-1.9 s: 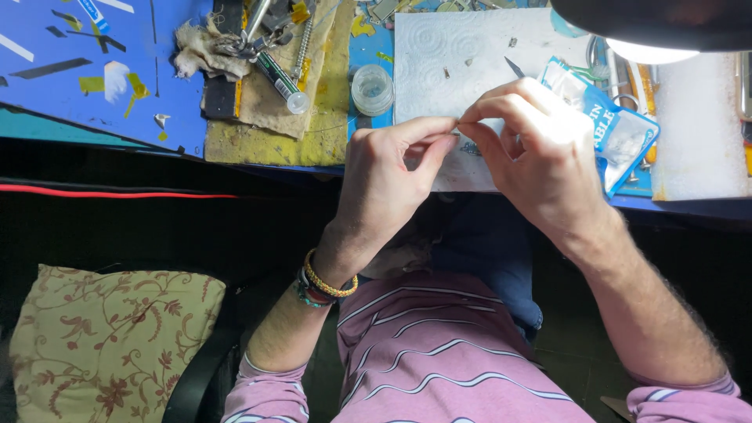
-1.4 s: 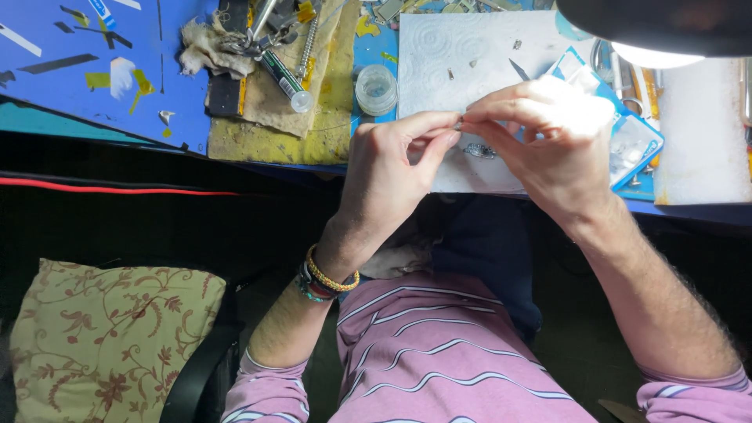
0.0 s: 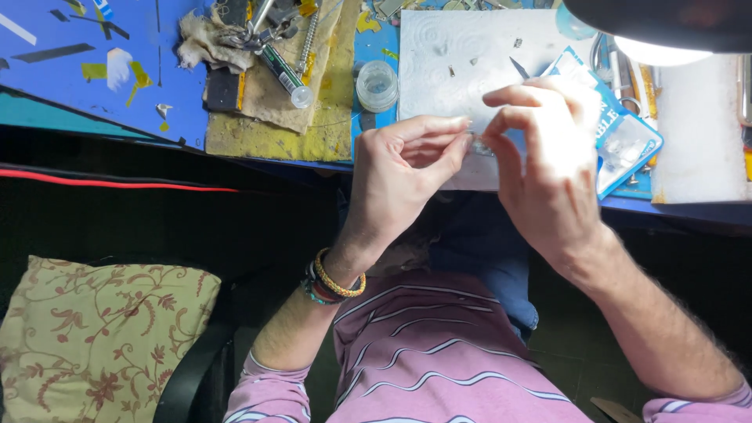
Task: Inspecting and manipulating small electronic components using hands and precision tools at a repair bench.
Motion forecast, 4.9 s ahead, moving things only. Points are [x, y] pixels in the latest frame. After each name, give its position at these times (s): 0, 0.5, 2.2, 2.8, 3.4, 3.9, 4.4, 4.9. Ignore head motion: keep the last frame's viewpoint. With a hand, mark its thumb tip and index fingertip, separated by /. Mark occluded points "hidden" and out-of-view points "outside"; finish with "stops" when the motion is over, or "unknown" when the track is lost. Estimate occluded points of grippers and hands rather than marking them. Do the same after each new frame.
tiny metal charging connector: hidden hidden [442, 109] [524, 149] [542, 176] stops
left hand: [471, 144]/[471, 126] [465, 147]/[467, 130] [442, 141]/[442, 106] [492, 153]/[498, 132] [527, 174]/[536, 166] [476, 144]/[478, 126] [482, 153]/[480, 140] [491, 142]/[497, 140]
right hand: [495, 123]/[494, 128] [498, 94]/[507, 91] unknown

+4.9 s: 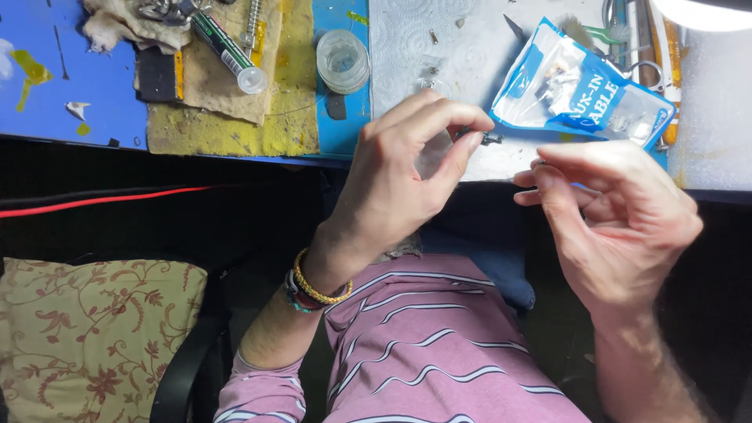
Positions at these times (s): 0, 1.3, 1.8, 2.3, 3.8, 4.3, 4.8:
small blue circuit board: [483, 137] [483, 127] [488, 132] [488, 131] [489, 134] [481, 125] [479, 117]
tiny metal charging connector: [537, 163] [491, 151] [486, 151] [484, 149] [485, 150] [474, 141] [481, 129]
left hand: [478, 132]/[486, 129] [479, 125]/[477, 97] [477, 127]/[478, 104] [477, 130]/[472, 109] [473, 124]/[472, 108] [471, 115]/[465, 98] [467, 109]/[455, 98]
right hand: [541, 160]/[548, 147] [497, 151]/[533, 123] [493, 150]/[517, 128] [489, 149]/[512, 128] [496, 147]/[542, 137] [511, 135]/[541, 145] [482, 143]/[526, 130]

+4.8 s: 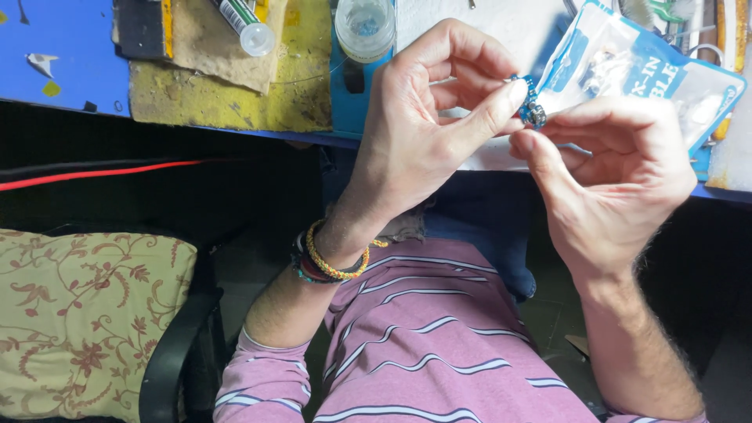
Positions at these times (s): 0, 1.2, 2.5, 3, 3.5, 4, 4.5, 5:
small blue circuit board: [530, 101] [532, 116] [535, 111] [536, 116] [536, 115] [538, 115] [535, 109] [535, 92]
tiny metal charging connector: [537, 116] [542, 119] [552, 118] [554, 123] [553, 124] [554, 119] [553, 111] [560, 95]
left hand: [523, 91]/[509, 77] [529, 119]/[546, 96] [538, 130]/[546, 98] [534, 129]/[550, 100] [535, 126]/[544, 100] [537, 128]/[547, 100] [532, 124]/[539, 97] [527, 105]/[529, 77]
right hand: [521, 130]/[576, 118] [553, 113]/[554, 111] [561, 114]/[574, 110] [562, 120]/[572, 114] [560, 119]/[568, 116] [563, 121]/[573, 112] [563, 111]/[579, 98] [593, 87]/[580, 92]

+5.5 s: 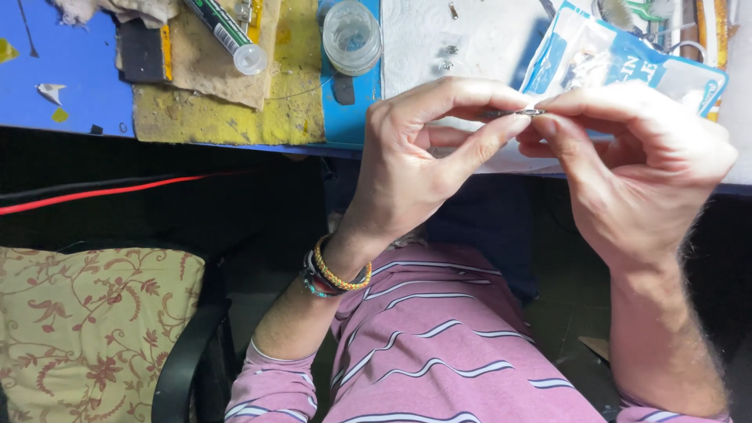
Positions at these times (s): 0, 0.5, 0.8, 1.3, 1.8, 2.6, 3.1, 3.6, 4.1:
small blue circuit board: [515, 113] [522, 118] [514, 116] [505, 118] [497, 119] [465, 121] stops
blue and clear AUX-IN cable pouch: [618, 68] [618, 68] [618, 68] [618, 68] [618, 68] [618, 68] [603, 80] [640, 87] [613, 114]
tiny metal charging connector: [535, 112] [531, 118] [532, 116] [531, 118] [519, 116] [480, 116] [480, 116] [480, 116] hidden
left hand: [519, 127]/[523, 103] [512, 123]/[519, 115] [515, 126]/[519, 111] [518, 130]/[527, 108] [516, 132]/[522, 109] [426, 111]/[445, 100] [420, 97]/[470, 52] [466, 80]/outside [520, 101]/[544, 51]
right hand: [544, 109]/[552, 104] [540, 112]/[549, 107] [542, 116]/[553, 106] [535, 119]/[561, 107] [535, 108]/[543, 104] [633, 107]/[654, 82] [546, 147]/outside [542, 136]/[677, 7] [547, 164]/[629, 32]

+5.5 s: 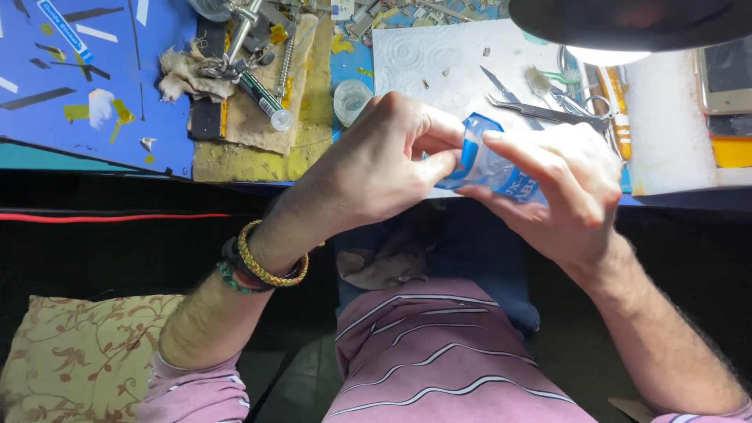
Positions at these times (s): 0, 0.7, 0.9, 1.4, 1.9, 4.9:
blue and clear AUX-IN cable pouch: [499, 167] [494, 181] [503, 185] [480, 202] [484, 262] hidden
left hand: [457, 161]/[455, 168] [440, 164]/[439, 164] [454, 165]/[448, 169] [468, 231]/[448, 192] [440, 282]/[447, 256] [312, 278]/[314, 263]
right hand: [464, 185]/[496, 140] [454, 187]/[494, 154] [459, 196]/[518, 153] [487, 205]/[517, 157] [489, 257]/[501, 250] unknown

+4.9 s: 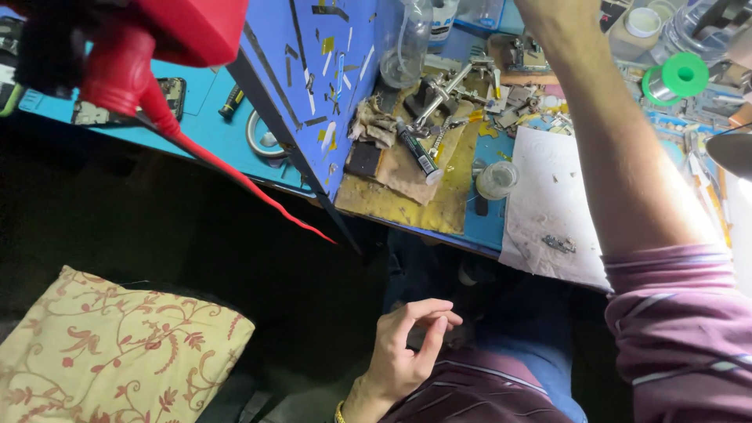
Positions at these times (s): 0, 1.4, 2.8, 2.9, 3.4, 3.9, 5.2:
small blue circuit board: [558, 243] [558, 243] [554, 248] [555, 247] [560, 252] [567, 250] [618, 213]
tiny metal charging connector: hidden hidden [564, 246] [569, 249] [596, 252] [595, 254] [628, 220]
left hand: [443, 320]/[448, 306] [485, 388]/[498, 378] [562, 250]/[562, 241] [561, 251]/[562, 238] [561, 250]/[564, 244] [568, 249]/[565, 245] [620, 213]/[617, 198]

